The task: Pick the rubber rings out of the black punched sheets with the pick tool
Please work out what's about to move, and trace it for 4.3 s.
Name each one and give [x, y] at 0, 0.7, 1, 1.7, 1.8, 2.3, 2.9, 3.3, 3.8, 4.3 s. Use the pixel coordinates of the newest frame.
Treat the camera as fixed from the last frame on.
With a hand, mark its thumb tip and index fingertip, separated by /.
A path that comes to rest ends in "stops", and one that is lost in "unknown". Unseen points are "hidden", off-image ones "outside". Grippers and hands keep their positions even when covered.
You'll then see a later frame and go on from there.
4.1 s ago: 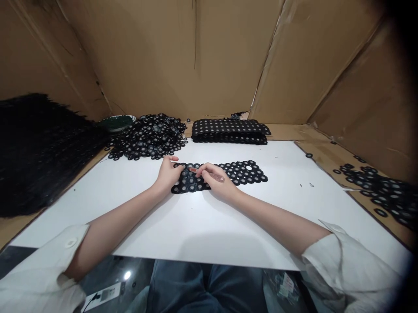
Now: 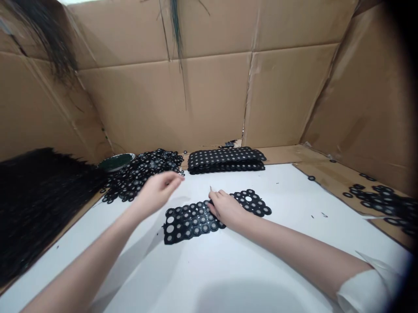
pink pen-shaped pick tool: [211, 190] [215, 187] [215, 187] [216, 188] [217, 189] [220, 200] [220, 200] [220, 200] [219, 196] [220, 195]
left hand: [178, 174]/[179, 173] [174, 206]/[177, 198] [175, 210]/[181, 202] [178, 207]/[180, 202] [178, 204]/[180, 203] [180, 205]/[182, 200] [172, 221]/[180, 206] [169, 221]/[178, 202] [177, 210]/[177, 209] [177, 203]/[177, 199]
right hand: [209, 203]/[208, 197] [212, 201]/[215, 200] [211, 201]/[215, 200] [212, 200]/[215, 200] stops

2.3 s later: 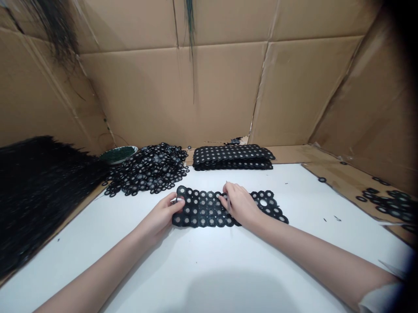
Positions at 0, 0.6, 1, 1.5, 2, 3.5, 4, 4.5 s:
pink pen-shaped pick tool: [228, 198] [228, 198] [227, 198] [227, 194] [228, 193] [223, 186] [222, 186] [226, 184]
left hand: [188, 203]/[189, 197] [179, 219]/[186, 204] [176, 219]/[184, 199] [184, 208]/[183, 206] [184, 200]/[183, 196] unknown

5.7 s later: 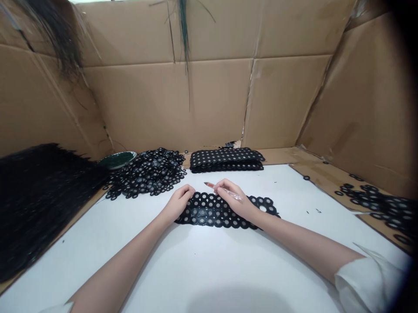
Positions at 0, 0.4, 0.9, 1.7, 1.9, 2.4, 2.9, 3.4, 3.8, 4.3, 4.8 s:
black punched rubber sheet: [224, 210] [225, 211] [225, 211] [226, 212] [225, 212] [226, 213] [232, 214] [228, 213] stops
pink pen-shaped pick tool: [223, 190] [223, 198] [223, 200] [218, 203] [220, 203] [221, 202] [212, 209] [222, 205] [219, 209] [212, 209] [221, 208]
left hand: [193, 191]/[195, 196] [196, 193]/[196, 199] [196, 194]/[197, 199] [194, 196]/[196, 200] [193, 195]/[196, 198] [196, 205]/[194, 195] [196, 206]/[196, 198] [192, 195]/[192, 199] [194, 211]/[189, 210] [195, 209]/[193, 213] [190, 203]/[190, 206]
right hand: [220, 188]/[217, 193] [217, 197]/[213, 196] [218, 198]/[215, 198] [215, 202]/[215, 212] [218, 202]/[219, 213] [219, 201]/[218, 214] [211, 210]/[210, 217] [218, 204]/[219, 218] [217, 208]/[217, 222] [214, 208]/[217, 217] [217, 205]/[217, 217]

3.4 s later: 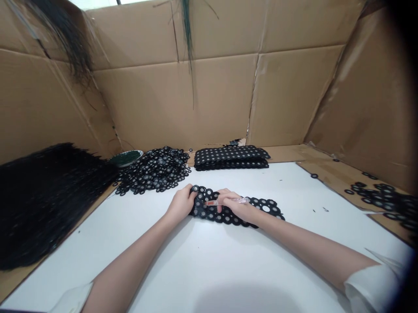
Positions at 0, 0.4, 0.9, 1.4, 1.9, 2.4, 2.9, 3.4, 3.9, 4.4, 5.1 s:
pink pen-shaped pick tool: [225, 202] [222, 205] [215, 205] [224, 204] [221, 210] [220, 211] [220, 213] [219, 215] [224, 205] [226, 206] [224, 214]
left hand: [196, 191]/[196, 195] [198, 207]/[193, 206] [199, 205]/[197, 209] [194, 200]/[194, 202] [194, 211]/[188, 209] [193, 211]/[188, 210] [195, 212]/[191, 212] [201, 208]/[194, 214] [193, 211]/[192, 210] [199, 215]/[191, 213] [204, 210]/[200, 203]
right hand: [221, 201]/[222, 214] [221, 204]/[220, 218] [217, 205]/[220, 214] [220, 201]/[220, 213] [217, 209]/[219, 221] [216, 211]/[218, 222] [215, 211]/[217, 219] [212, 211]/[216, 220] [220, 206]/[220, 213] [220, 206]/[216, 213] [216, 209]/[216, 218]

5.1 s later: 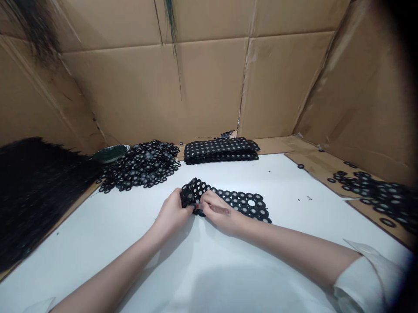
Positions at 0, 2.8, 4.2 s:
black punched rubber sheet: [223, 203] [213, 203] [216, 206]
left hand: [192, 205]/[189, 198] [182, 169]/[184, 169] [189, 194]/[190, 196]

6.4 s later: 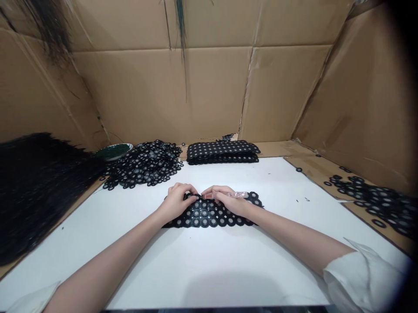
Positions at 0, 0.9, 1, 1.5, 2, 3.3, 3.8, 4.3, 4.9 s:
pink pen-shaped pick tool: [223, 196] [222, 197] [222, 198] [216, 205] [219, 200] [213, 206] [219, 211] [219, 209] [216, 209]
left hand: [196, 197]/[198, 198] [194, 200]/[195, 195] [194, 201]/[195, 192] [193, 201]/[193, 187] [190, 201]/[192, 193] [194, 206]/[191, 210] [192, 207]/[192, 204] [191, 211]/[193, 199] [193, 208]/[193, 198]
right hand: [215, 194]/[208, 202] [213, 196]/[218, 204] [214, 198]/[219, 206] [209, 202]/[213, 209] [210, 198]/[215, 207] [208, 203]/[211, 209] [209, 210]/[213, 221] [211, 207]/[216, 219] [206, 207]/[208, 214]

